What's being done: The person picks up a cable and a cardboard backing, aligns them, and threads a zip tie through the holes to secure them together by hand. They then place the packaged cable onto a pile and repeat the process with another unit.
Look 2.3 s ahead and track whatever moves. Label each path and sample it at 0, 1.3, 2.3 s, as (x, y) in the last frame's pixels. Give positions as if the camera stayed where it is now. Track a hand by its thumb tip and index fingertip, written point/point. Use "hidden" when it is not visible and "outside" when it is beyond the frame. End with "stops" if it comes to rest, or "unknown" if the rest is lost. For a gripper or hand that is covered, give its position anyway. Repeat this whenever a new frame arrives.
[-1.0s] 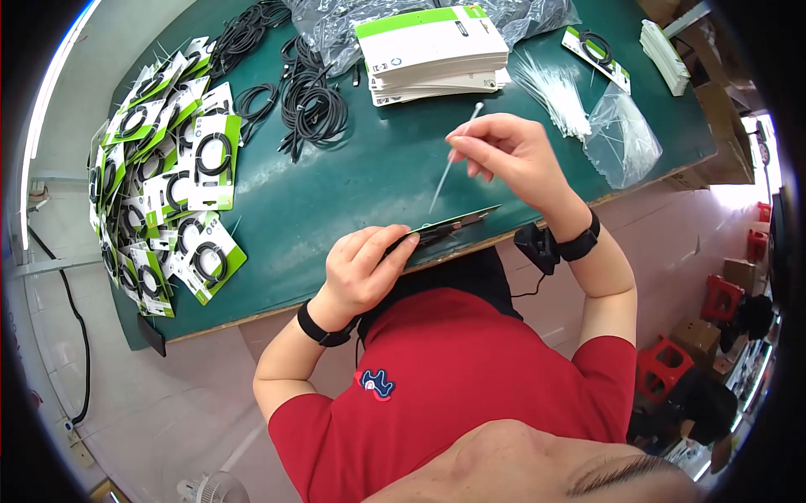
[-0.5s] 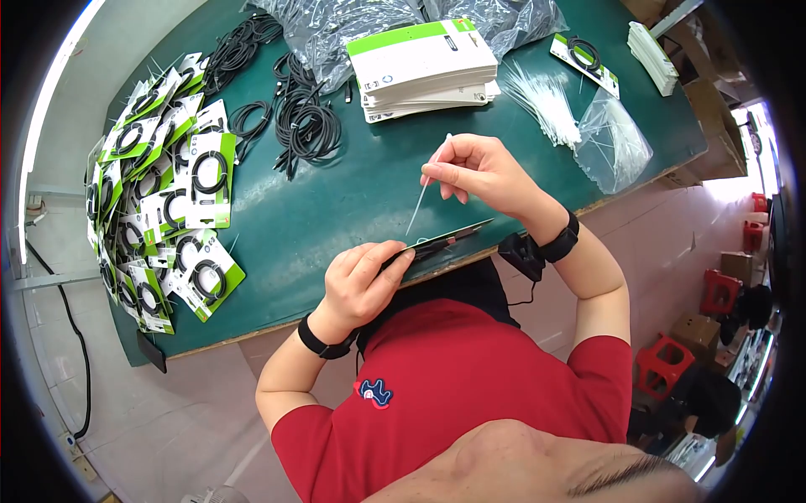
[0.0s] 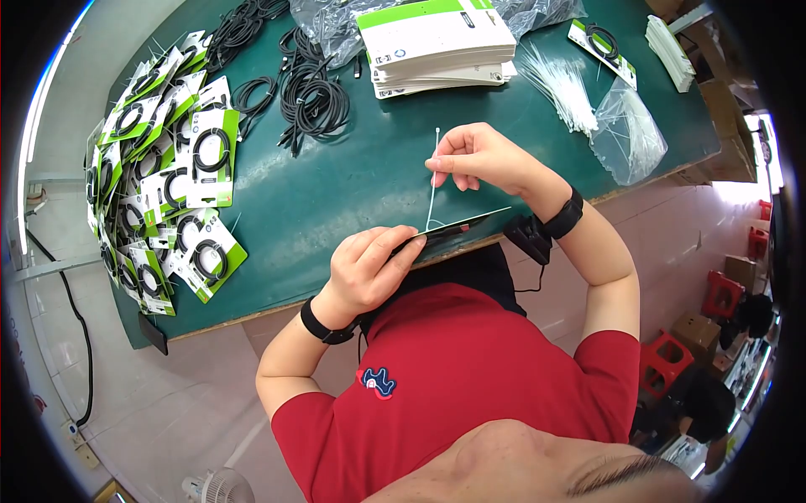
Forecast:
green and white backing card with coiled black cable: (451, 226) (451, 224) (445, 204)
white zip tie: (433, 179) (434, 243) (447, 224)
left hand: (402, 249)/(417, 240) (405, 242)/(422, 232) (418, 225)/(421, 211)
right hand: (428, 164)/(436, 170) (425, 204)/(431, 220) (444, 237)/(441, 239)

